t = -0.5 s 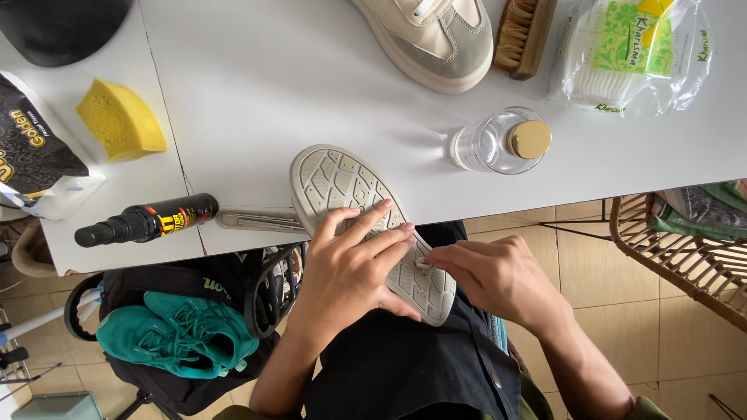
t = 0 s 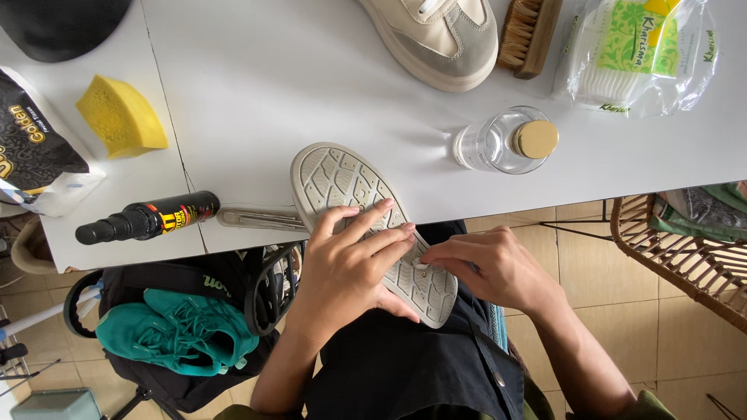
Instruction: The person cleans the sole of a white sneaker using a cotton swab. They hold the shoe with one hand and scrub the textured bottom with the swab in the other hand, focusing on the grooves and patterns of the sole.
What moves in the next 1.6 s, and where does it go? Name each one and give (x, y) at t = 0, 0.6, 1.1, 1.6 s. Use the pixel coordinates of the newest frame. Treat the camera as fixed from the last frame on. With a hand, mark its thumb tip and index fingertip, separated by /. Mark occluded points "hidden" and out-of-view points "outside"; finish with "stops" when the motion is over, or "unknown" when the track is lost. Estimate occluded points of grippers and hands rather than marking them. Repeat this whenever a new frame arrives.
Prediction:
small white cotton swab: (420, 264) (424, 264) (425, 270) (417, 282)
right hand: (435, 261)/(424, 258) (441, 262)/(429, 260) (443, 269)/(428, 265) (443, 288)/(424, 282)

